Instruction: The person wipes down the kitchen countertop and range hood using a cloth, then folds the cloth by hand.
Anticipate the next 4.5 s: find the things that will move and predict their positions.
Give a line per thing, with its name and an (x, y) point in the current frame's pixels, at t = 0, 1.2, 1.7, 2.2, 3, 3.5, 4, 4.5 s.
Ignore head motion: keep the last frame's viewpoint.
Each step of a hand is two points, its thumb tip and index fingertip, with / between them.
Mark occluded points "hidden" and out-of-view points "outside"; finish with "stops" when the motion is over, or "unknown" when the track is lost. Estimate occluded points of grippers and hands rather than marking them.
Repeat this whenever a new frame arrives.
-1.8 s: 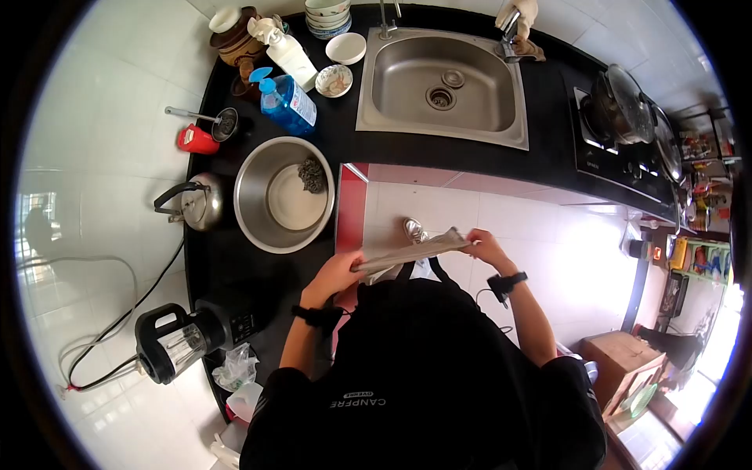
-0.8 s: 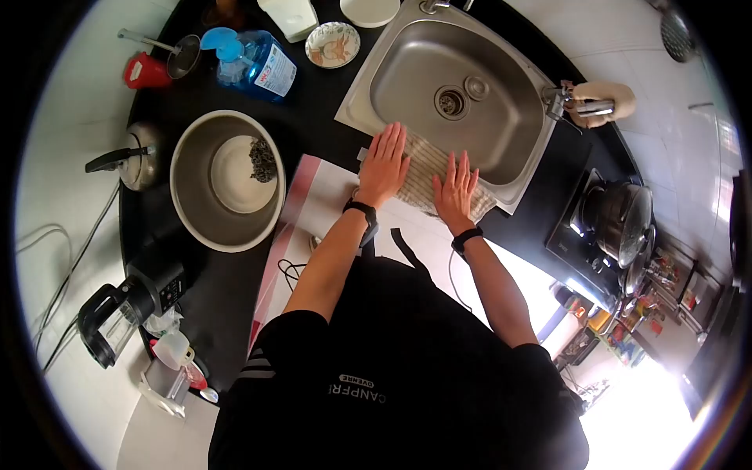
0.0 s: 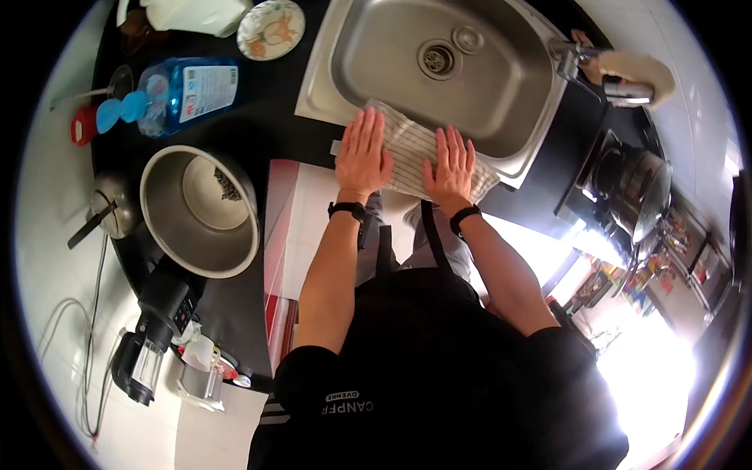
beige striped cleaning cloth: (411, 155) (534, 220) (539, 202) (553, 155) (540, 198) (484, 210) (348, 175) (334, 165)
left hand: (382, 149)/(379, 113) (522, 238)/(537, 219) (550, 220)/(550, 193) (567, 172)/(562, 145) (547, 221)/(552, 197) (484, 238)/(487, 209) (339, 195)/(328, 165) (320, 183)/(303, 155)
right hand: (427, 162)/(442, 129) (527, 237)/(541, 218) (531, 198)/(546, 179) (542, 153)/(554, 128) (534, 202)/(554, 186) (472, 213)/(485, 191) (345, 187)/(341, 147) (355, 207)/(352, 157)

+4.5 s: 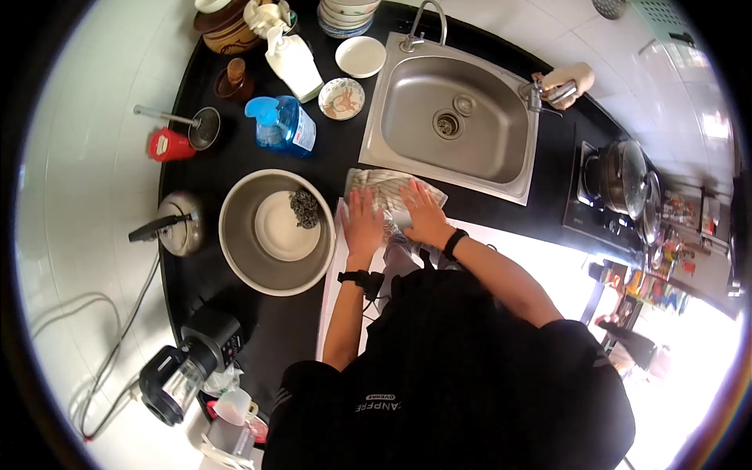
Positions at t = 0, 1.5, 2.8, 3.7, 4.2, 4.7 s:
beige striped cleaning cloth: (390, 196) (484, 214) (514, 221) (504, 214) (537, 209) (557, 168)
left hand: (381, 210)/(367, 189) (479, 236)/(481, 211) (503, 236)/(512, 223) (495, 235)/(504, 204) (547, 238)/(549, 208) (569, 191)/(566, 168)
right hand: (407, 231)/(403, 189) (507, 245)/(508, 213) (519, 245)/(531, 217) (502, 233)/(518, 214) (542, 213)/(553, 194) (555, 170)/(567, 151)

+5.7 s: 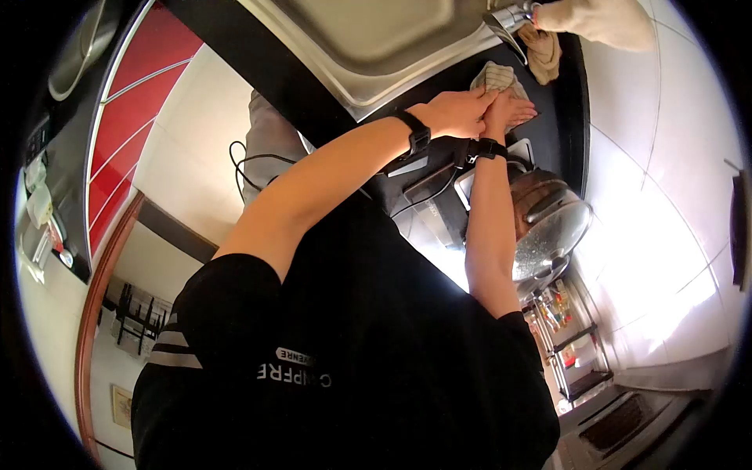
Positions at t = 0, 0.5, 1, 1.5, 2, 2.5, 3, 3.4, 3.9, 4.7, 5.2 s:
beige striped cleaning cloth: (496, 82) (482, 70) (502, 76) (467, 77) (426, 104) (388, 121) (321, 133) (288, 113) (350, 157) (401, 205) (354, 145)
left hand: (483, 124)/(497, 91) (466, 119)/(480, 82) (482, 115)/(496, 86) (436, 120)/(455, 100) (381, 144)/(401, 129) (340, 165)/(358, 148) (264, 146)/(270, 143) (239, 137)/(250, 120) (320, 181)/(334, 157) (367, 215)/(374, 204) (310, 156)/(320, 139)
right hand: (508, 82)/(533, 103) (494, 65)/(512, 56) (513, 71)/(535, 76) (469, 70)/(491, 50) (423, 92)/(449, 73) (390, 108)/(422, 90) (325, 128)/(361, 122) (287, 126)/(324, 109) (329, 183)/(365, 167) (391, 212)/(423, 218) (317, 148)/(371, 120)

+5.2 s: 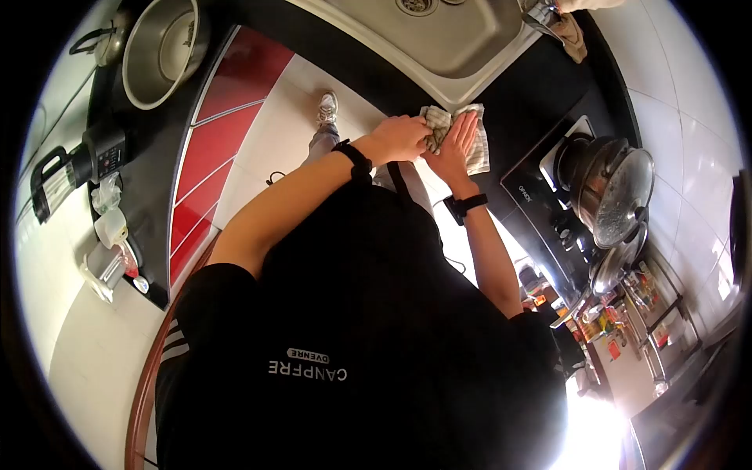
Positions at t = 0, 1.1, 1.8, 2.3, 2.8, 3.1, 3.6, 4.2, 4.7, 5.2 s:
beige striped cleaning cloth: (456, 135) (481, 131) (393, 111) (363, 72) (330, 49) (289, 24) (272, 10) (276, 10) (269, 7) (313, 151)
left hand: (421, 147)/(426, 135) (458, 135)/(455, 134) (357, 107)/(359, 101) (354, 84)/(342, 50) (323, 65)/(326, 35) (282, 44)/(283, 15) (266, 27)/(262, 4) (266, 27)/(264, 4) (269, 28)/(262, 4) (135, 180)/(143, 165)
right hand: (423, 144)/(465, 112) (457, 131)/(489, 103) (375, 132)/(427, 101) (355, 130)/(379, 81) (326, 111)/(347, 54) (295, 85)/(306, 30) (283, 68)/(290, 18) (293, 60)/(289, 18) (282, 46)/(278, 17) (317, 151)/(319, 143)

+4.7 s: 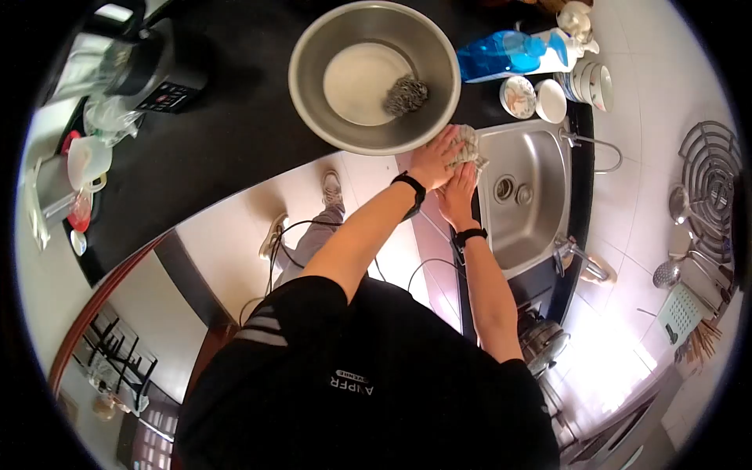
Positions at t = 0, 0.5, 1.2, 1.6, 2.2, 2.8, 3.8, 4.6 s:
beige striped cleaning cloth: (463, 148) (392, 268) (316, 278) (304, 300) (169, 272) (164, 279) (143, 357) (105, 358)
left hand: (451, 166)/(461, 140) (396, 306)/(410, 295) unknown
right hand: (439, 183)/(460, 162) (399, 272)/(400, 264) (326, 305)/(329, 300) (315, 301)/(319, 295) (187, 286)/(184, 274) (177, 292)/(169, 290) (147, 362)/(141, 360) (111, 361)/(110, 358)

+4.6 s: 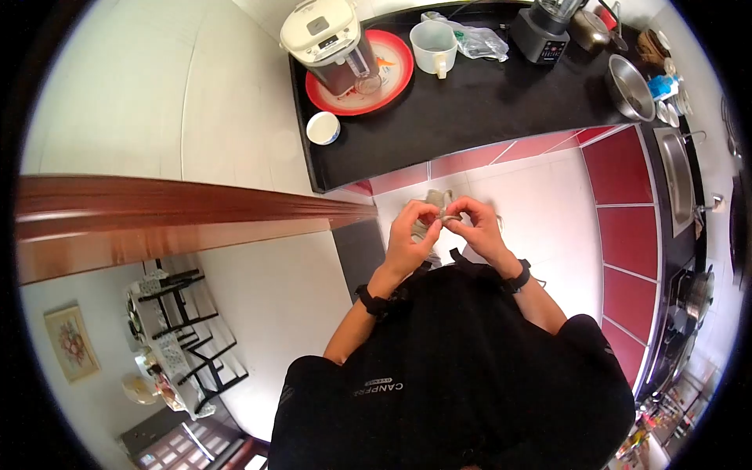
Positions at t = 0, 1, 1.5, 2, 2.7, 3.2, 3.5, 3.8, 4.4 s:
beige striped cleaning cloth: (437, 211) (575, 185) (578, 178) (506, 201) (464, 111) (457, 107) (455, 109) (456, 108) (462, 108)
left hand: (439, 223)/(436, 216) (560, 185)/(563, 177) (552, 172)/(551, 166) (472, 222)/(471, 218) (470, 138)/(450, 116) (456, 111)/(447, 96) (454, 116)/(445, 101) (456, 115)/(447, 99) (461, 114)/(451, 98)
right hand: (445, 223)/(447, 216) (577, 209)/(581, 200) (602, 191)/(606, 186) (536, 225)/(538, 220) (479, 130)/(481, 107) (460, 108)/(464, 93) stops

